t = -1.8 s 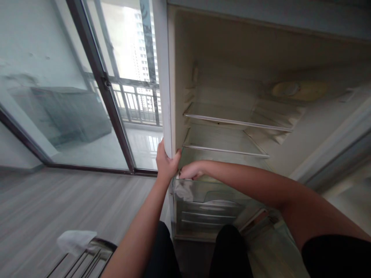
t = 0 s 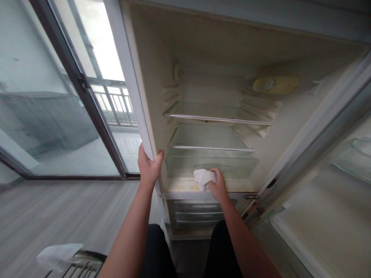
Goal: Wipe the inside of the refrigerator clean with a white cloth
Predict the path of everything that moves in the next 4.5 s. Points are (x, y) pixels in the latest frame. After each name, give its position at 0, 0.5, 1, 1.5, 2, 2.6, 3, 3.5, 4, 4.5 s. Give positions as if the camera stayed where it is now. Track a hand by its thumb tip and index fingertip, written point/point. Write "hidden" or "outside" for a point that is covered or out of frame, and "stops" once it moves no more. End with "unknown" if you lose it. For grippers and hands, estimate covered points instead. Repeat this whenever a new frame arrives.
white cloth: (203, 178) (202, 171) (192, 182) (192, 185) (176, 181) (228, 177) (229, 178) (209, 182) (185, 190) (214, 191)
left hand: (162, 152)/(149, 141) (162, 152)/(149, 141) (162, 152)/(151, 142) (162, 152)/(150, 141) (162, 152)/(150, 142) (162, 152)/(150, 141) (163, 152)/(150, 142) (163, 152)/(150, 143) (163, 152)/(151, 142) (171, 188)/(153, 177)
right hand: (210, 182)/(209, 172) (207, 172)/(208, 163) (191, 193)/(191, 178) (195, 193)/(192, 186) (168, 189)/(173, 179) (227, 182)/(232, 178) (230, 182)/(237, 178) (210, 189)/(214, 181) (190, 196)/(190, 185) (218, 196)/(216, 189)

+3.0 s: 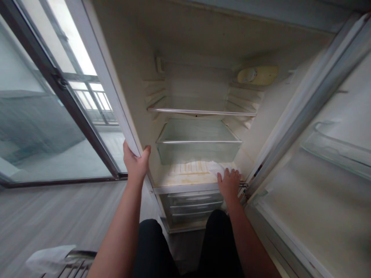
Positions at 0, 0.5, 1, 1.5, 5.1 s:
white cloth: (220, 170) (200, 175) (176, 184) (205, 183) hidden
left hand: (149, 148)/(135, 138) (149, 147)/(136, 139) (149, 148)/(136, 138) (161, 183)/(142, 174) (200, 252)/(200, 243)
right hand: (220, 174)/(227, 169) (201, 181)/(205, 173) (181, 189)/(181, 179) (208, 187)/(207, 181) unknown

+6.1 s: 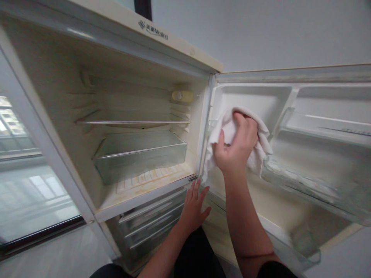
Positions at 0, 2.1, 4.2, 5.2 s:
white cloth: (241, 139) (212, 119) (214, 124) (210, 169)
left hand: (207, 207)/(208, 188) (214, 207)/(217, 189) (212, 205)/(213, 189) (211, 205)/(212, 189)
right hand: (220, 132)/(234, 115) (213, 121)/(210, 120) (207, 119)/(213, 123) (219, 159)/(208, 155)

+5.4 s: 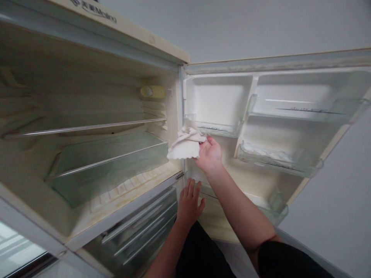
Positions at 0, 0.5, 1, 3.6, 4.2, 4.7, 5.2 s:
white cloth: (187, 144) (193, 145) (212, 150) hidden (297, 106) (294, 98) hidden
right hand: (208, 135)/(197, 125) (206, 127)/(192, 123) (226, 135)/(215, 127) unknown

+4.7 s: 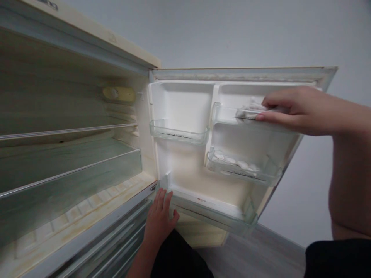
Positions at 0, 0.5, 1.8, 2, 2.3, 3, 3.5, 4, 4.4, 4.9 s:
white cloth: (254, 110) hidden (252, 149) (263, 154) (256, 157) (218, 158) (221, 156) (234, 156) (249, 158) (244, 160)

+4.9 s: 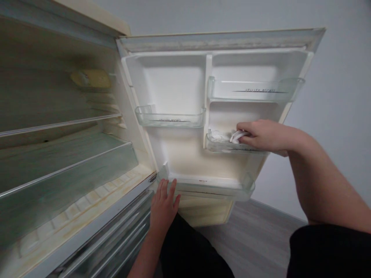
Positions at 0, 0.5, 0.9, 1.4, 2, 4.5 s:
white cloth: (238, 137) (206, 125) (209, 133) (226, 128) (229, 129) hidden
right hand: (241, 140)/(240, 140) (210, 139)/(203, 134) (218, 139)/(212, 133) (235, 124)/(232, 119) (232, 132)/(228, 130) unknown

